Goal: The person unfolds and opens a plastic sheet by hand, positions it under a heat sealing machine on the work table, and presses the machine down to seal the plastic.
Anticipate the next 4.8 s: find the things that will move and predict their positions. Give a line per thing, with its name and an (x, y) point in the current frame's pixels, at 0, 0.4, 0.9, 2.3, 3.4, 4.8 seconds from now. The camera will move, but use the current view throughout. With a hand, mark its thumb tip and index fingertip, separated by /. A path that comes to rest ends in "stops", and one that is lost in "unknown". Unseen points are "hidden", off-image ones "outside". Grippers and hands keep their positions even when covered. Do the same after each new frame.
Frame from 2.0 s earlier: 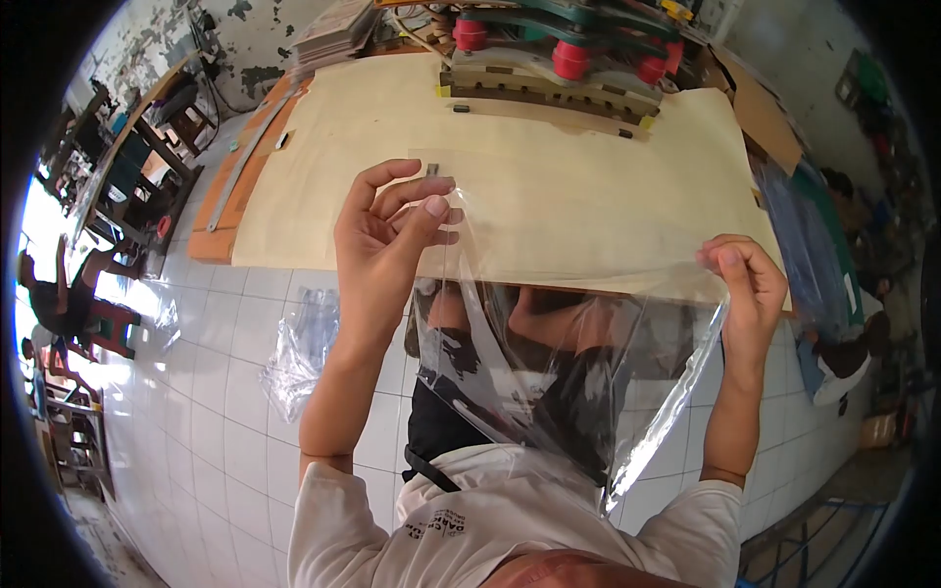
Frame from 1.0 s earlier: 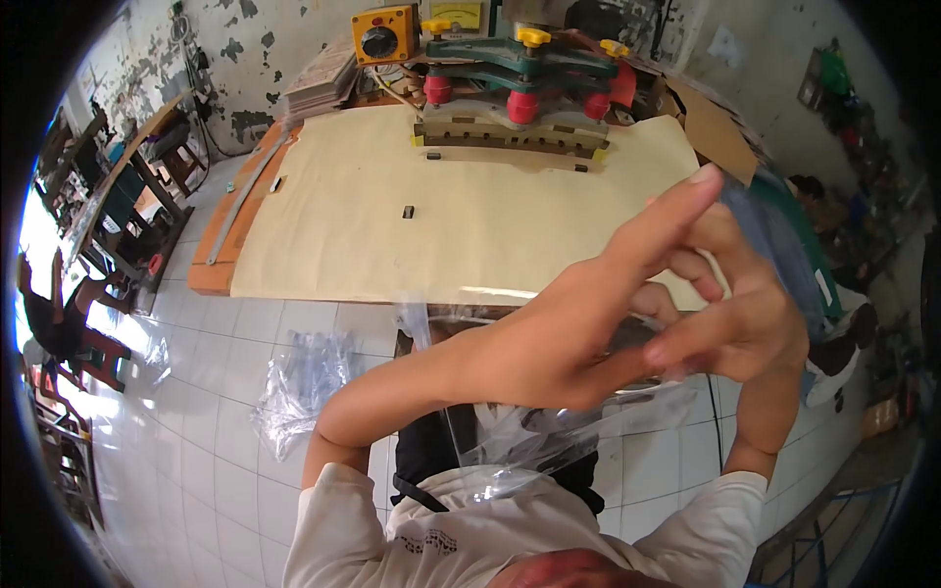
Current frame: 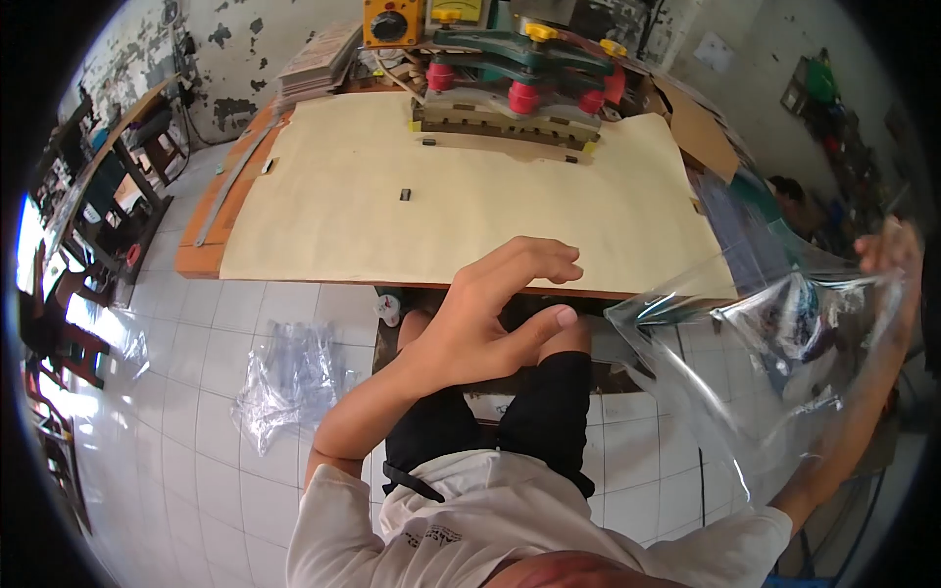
clear plastic sheet: (772, 353) (678, 319) (573, 318) (537, 299) (536, 323) (541, 323)
left hand: (565, 313)/(575, 273) (576, 351)/(584, 282) (551, 288)/(540, 238) (516, 241)/(520, 235) (482, 249)/(484, 247) (542, 275)/(550, 230)
right hand: (899, 262)/(887, 244) (699, 225)/(691, 213) (596, 265)/(589, 249) (590, 273)/(598, 267) (592, 313)/(595, 300) (573, 259)/(578, 255)

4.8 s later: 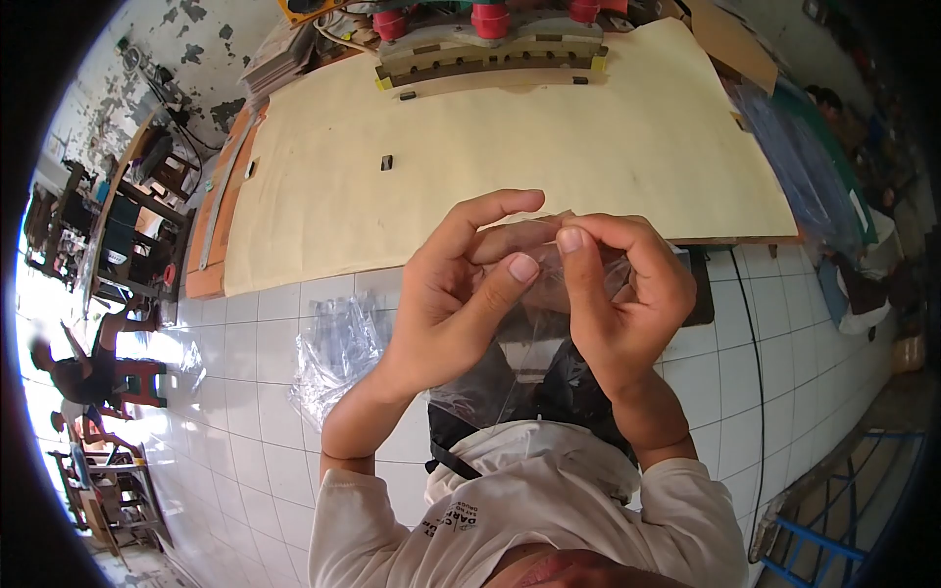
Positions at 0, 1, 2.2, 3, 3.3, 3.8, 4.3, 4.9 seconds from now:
clear plastic sheet: (529, 331) (531, 329) (519, 310) (550, 327) (534, 358) (669, 450) (686, 435) (661, 302)
left hand: (523, 263)/(530, 193) (525, 260)/(537, 216) (463, 217)/(499, 164) (482, 212)/(517, 147) (474, 223)/(518, 146) (538, 436)/(554, 394) (508, 452)/(578, 388) (474, 407)/(525, 316)
right hand: (569, 230)/(576, 223) (560, 231)/(567, 232) (584, 220)/(581, 212) (596, 233)/(597, 245) (576, 223)/(554, 233) unknown

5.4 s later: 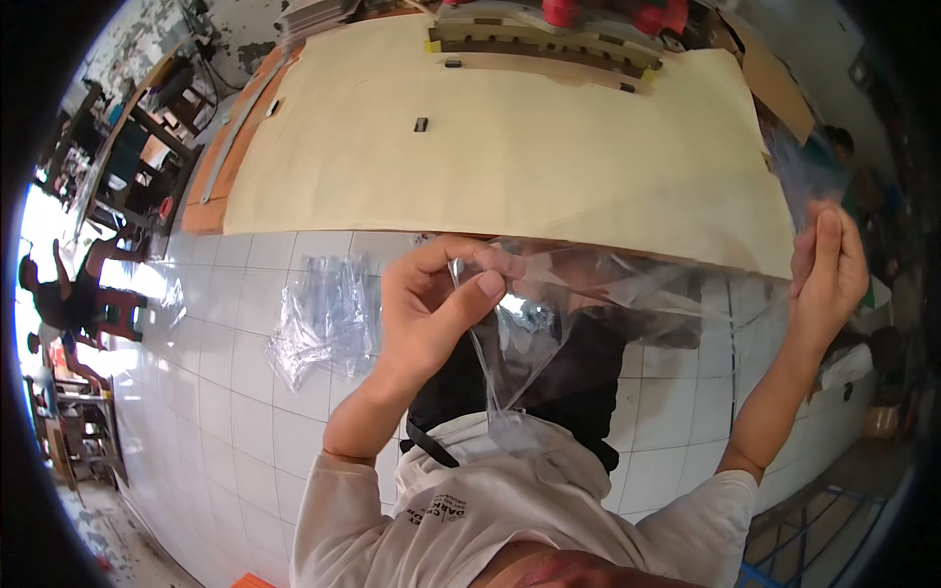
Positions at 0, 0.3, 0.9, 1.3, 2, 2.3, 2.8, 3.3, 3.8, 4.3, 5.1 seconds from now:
clear plastic sheet: (603, 309) (579, 317) (566, 320) (570, 321) (574, 319) (579, 323) (586, 326) (575, 312) (567, 309) (591, 339) (543, 369)
left hand: (494, 279)/(500, 263) (473, 277)/(479, 239) (451, 287)/(461, 251) (456, 272)/(462, 258) (475, 305)/(485, 250) (482, 306)/(492, 275) (479, 293)/(482, 277) (429, 264)/(433, 257) (412, 269)/(421, 257) (595, 284)/(619, 220) (703, 551)/(740, 539)
right hand: (828, 211)/(809, 203) (794, 244)/(775, 237) (774, 258)/(752, 251) (779, 261)/(756, 254) (784, 265)/(761, 263) (787, 270)/(764, 280) (779, 269)/(757, 274) (740, 251)/(719, 260) (727, 244)/(707, 253) (663, 294)/(661, 294) (714, 425)/(654, 386)

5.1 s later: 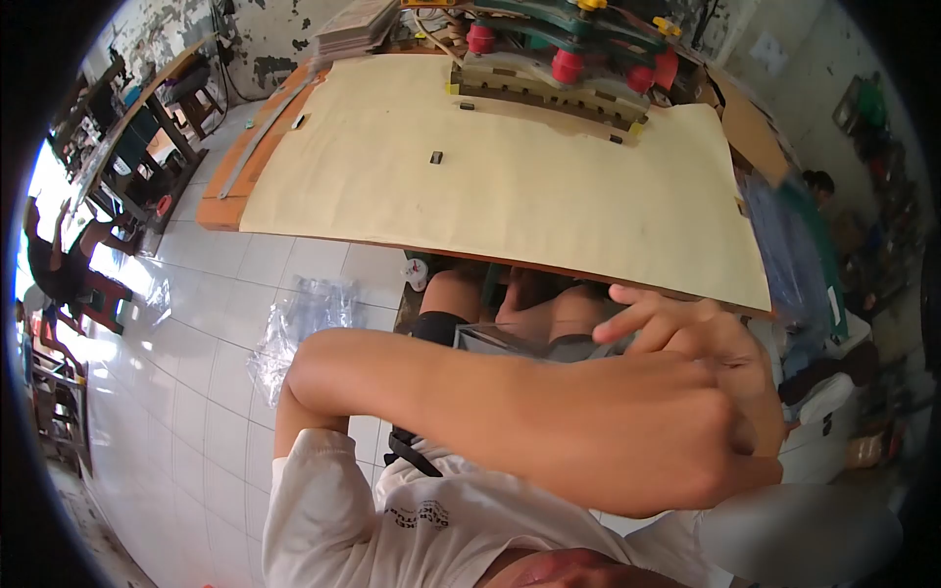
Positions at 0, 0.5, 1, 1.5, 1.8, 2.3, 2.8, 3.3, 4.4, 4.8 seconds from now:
clear plastic sheet: (544, 341) (703, 303) (746, 379) (617, 347) (601, 331) (595, 323) (582, 318) (581, 321) stops
left hand: (691, 487)/(723, 471) (784, 493)/(796, 459) (710, 323)/(715, 327) (592, 257)/(608, 237) (572, 230)/(584, 243) (571, 228)/(584, 237) (566, 227)/(573, 234) (569, 237)/(581, 237) (581, 247)/(588, 255) (591, 252)/(598, 260)
right hand: (685, 396)/(632, 360) (823, 393)/(806, 382) (792, 319)/(798, 326) (687, 286)/(686, 292) (676, 284)/(675, 292) (673, 284)/(671, 292) (653, 285)/(635, 242) (649, 283)/(639, 252) (607, 233)/(600, 236) (600, 229)/(603, 235)

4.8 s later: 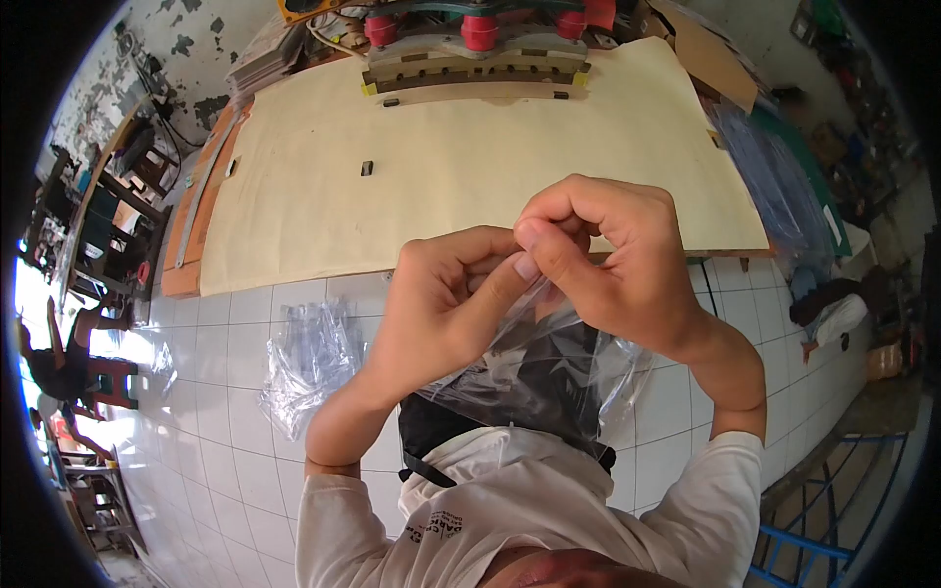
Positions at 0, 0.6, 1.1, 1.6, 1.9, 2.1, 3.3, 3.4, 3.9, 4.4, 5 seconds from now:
clear plastic sheet: (537, 350) (521, 338) (531, 347) (518, 350) (509, 347) (509, 347) (492, 346) stops
left hand: (530, 256)/(544, 258) (448, 253)/(464, 254) (390, 275)/(399, 275) (310, 258)/(335, 259) (294, 277)/(317, 263) (294, 282)/(318, 265) (276, 279)/(294, 263) (276, 280)/(292, 263) (276, 281)/(295, 267) (278, 284)/(296, 272) (283, 287)/(301, 278)
right hand: (530, 229)/(539, 234) (611, 292)/(607, 282) (635, 304)/(626, 272) (631, 303)/(624, 277) (631, 289)/(630, 271) (625, 287)/(623, 267) (629, 274)/(627, 268) (631, 274)/(630, 269) (624, 280)/(624, 275) (626, 279)/(624, 264) (623, 285)/(621, 279)

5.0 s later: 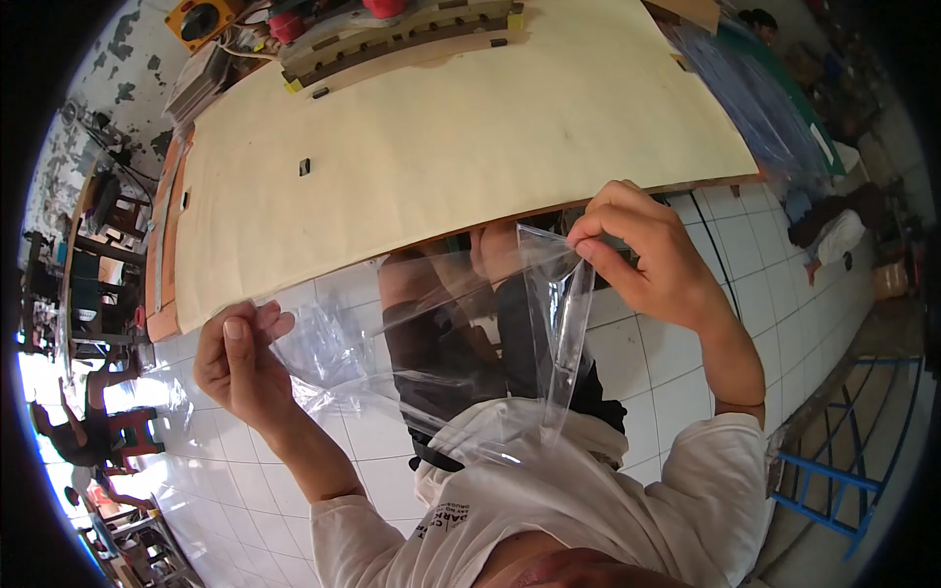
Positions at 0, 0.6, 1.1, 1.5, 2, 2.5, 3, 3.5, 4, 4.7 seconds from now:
clear plastic sheet: (441, 345) (443, 347) (443, 347) (435, 348) (429, 353) (430, 350) (441, 330) (460, 344) (496, 396) (545, 439)
left hand: (228, 322)/(244, 306) (216, 326)/(231, 307) (213, 329)/(232, 310) (214, 332)/(233, 316) (210, 339)/(228, 320) (213, 323)/(231, 305) (225, 289)/(242, 272) (231, 308)/(251, 294) (226, 312)/(251, 288) (228, 377)/(283, 345)
right hand: (590, 240)/(585, 234) (582, 248)/(573, 235) (575, 260)/(566, 231) (568, 253)/(557, 224) (556, 273)/(547, 238) (558, 252)/(566, 240) (586, 209)/(565, 218) (600, 212)/(586, 207) (743, 209)/(722, 221) (794, 216)/(772, 224)

